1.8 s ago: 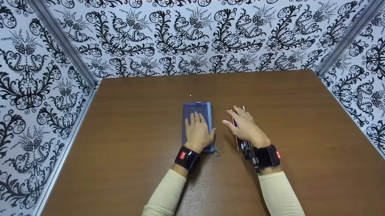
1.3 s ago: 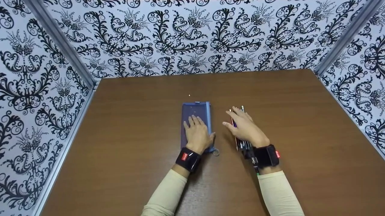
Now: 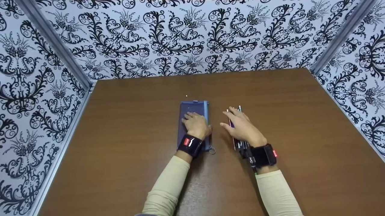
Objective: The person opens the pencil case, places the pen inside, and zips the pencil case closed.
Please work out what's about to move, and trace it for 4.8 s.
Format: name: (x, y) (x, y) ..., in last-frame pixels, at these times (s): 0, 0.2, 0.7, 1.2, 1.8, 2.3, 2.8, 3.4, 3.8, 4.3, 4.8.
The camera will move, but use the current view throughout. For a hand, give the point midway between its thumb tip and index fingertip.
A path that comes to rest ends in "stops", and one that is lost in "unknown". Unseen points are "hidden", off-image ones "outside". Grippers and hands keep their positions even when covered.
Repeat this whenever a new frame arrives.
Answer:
right hand: (224, 120) (224, 120) (224, 120) (225, 120) (224, 120) (211, 129) (203, 139) (204, 140) (203, 140) (204, 139) (206, 140)

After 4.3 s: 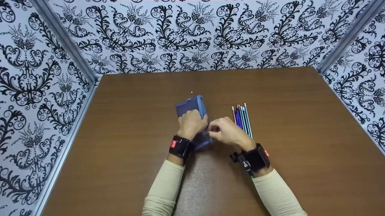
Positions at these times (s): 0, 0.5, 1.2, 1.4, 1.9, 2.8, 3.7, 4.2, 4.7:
blue pen: (240, 121) (240, 121) (240, 121) (240, 121) (240, 121) (239, 121) (240, 120) (242, 113) (239, 109)
right hand: (210, 135) (212, 136) (239, 120) (242, 121) (241, 120) (240, 124) (242, 123) (244, 114) (241, 110)

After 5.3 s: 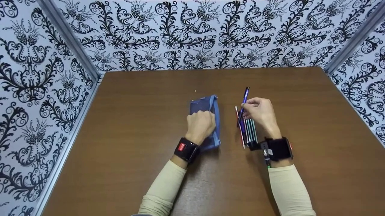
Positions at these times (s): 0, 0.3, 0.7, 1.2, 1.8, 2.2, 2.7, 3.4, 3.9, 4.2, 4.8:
blue mesh pencil case: (205, 122) (206, 123) (207, 123) (208, 124) (209, 124) (209, 124) (209, 124) (211, 124) stops
blue pen: (243, 107) (244, 105) (242, 105) (237, 107) (229, 111) (227, 113) (225, 115) (222, 117) (222, 117) (222, 117) hidden
right hand: (244, 107) (244, 105) (243, 105) (238, 107) (230, 111) (229, 112) (226, 115) (223, 118) stops

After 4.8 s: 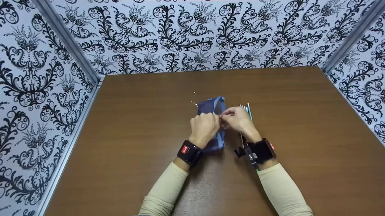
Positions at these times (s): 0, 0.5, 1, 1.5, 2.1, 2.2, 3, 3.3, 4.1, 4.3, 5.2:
right hand: (222, 118) (228, 114) (237, 112) (244, 114) (243, 119) (243, 120) (244, 123) stops

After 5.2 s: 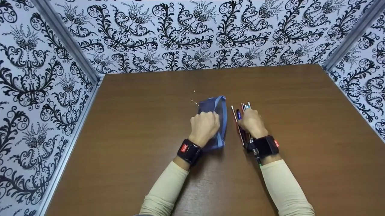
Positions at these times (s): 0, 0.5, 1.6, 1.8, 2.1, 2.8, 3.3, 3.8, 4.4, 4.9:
blue pen: (242, 126) (242, 122) (242, 112) (242, 110) (243, 106) (243, 102) (242, 101) stops
right hand: (243, 124) (242, 122) (244, 110) (245, 108) (246, 105) (245, 101) (244, 100) stops

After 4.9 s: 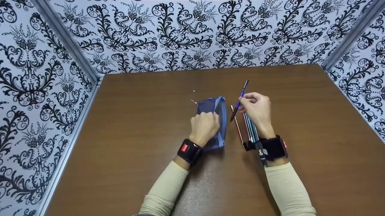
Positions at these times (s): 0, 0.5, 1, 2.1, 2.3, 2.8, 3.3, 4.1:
blue pen: (239, 101) (237, 102) (235, 103) (228, 108) (226, 109) (226, 110) (224, 113) (223, 115)
right hand: (242, 100) (240, 101) (237, 102) (229, 108) (228, 108) (227, 109) (226, 112) (225, 113)

